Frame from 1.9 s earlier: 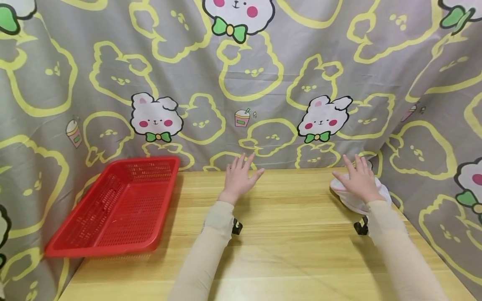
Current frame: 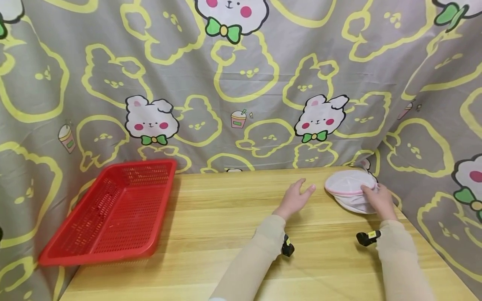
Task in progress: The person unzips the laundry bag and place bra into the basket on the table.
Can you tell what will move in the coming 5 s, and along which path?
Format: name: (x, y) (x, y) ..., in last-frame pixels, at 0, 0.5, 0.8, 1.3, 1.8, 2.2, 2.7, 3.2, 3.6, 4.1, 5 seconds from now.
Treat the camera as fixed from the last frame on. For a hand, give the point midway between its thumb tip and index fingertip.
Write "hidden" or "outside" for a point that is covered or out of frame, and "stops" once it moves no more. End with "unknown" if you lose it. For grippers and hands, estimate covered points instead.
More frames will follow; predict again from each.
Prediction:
round white mesh laundry bag with pink zipper: (352, 191) (344, 190) (341, 190) (335, 191) (331, 193) (325, 193) (318, 193) (308, 193) (296, 195) (284, 197) (264, 201)
left hand: (312, 182) (313, 188) (311, 189) (310, 191) (309, 193) (306, 194) (299, 195) (288, 195) (275, 194) (262, 195) (240, 202)
right hand: (376, 186) (368, 187) (364, 188) (360, 190) (355, 191) (350, 191) (341, 190) (327, 191) (315, 190) (301, 192) (280, 194)

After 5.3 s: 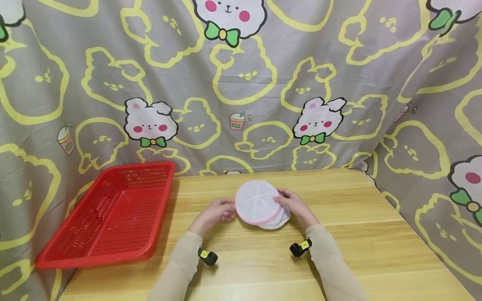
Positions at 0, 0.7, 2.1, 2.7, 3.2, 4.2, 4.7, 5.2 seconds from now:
left hand: (237, 208) (236, 216) (236, 184) (243, 177) (254, 186) stops
right hand: (275, 194) (275, 196) (281, 185) (275, 192) (273, 198) stops

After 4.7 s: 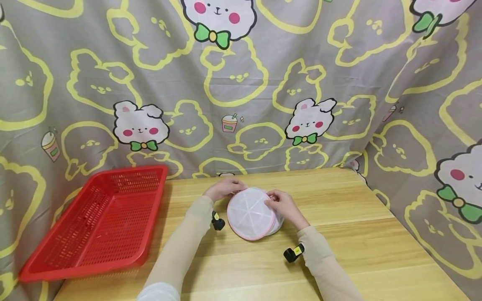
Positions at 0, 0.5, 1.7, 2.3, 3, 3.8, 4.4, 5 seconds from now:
round white mesh laundry bag with pink zipper: (253, 214) (254, 214) (262, 212) (263, 211) (264, 210) (266, 208) stops
left hand: (247, 190) (245, 189) (245, 189) (243, 191) (241, 192) (240, 193) (240, 196) (240, 198)
right hand: (266, 200) (268, 201) (274, 197) (275, 197) (276, 196) (280, 193) stops

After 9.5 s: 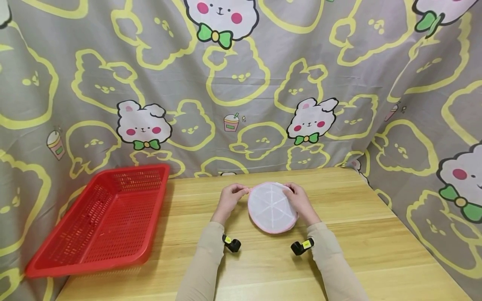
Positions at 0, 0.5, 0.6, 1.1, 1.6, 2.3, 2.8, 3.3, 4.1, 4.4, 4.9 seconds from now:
left hand: (249, 190) (248, 191) (248, 191) (249, 192) (249, 194) (249, 196) (250, 202) (249, 200) (247, 196) (247, 194) (248, 192)
right hand: (285, 188) (288, 187) (288, 187) (291, 185) (293, 185) (294, 185) (295, 185) (293, 186) (296, 184) stops

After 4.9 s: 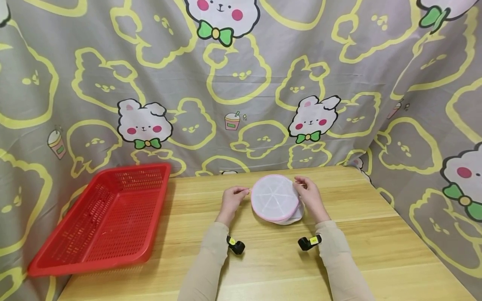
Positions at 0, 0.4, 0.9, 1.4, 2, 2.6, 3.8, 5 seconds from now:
right hand: (296, 181) (292, 182) (288, 183) (286, 185) (289, 185) (290, 185) (294, 183) (297, 183)

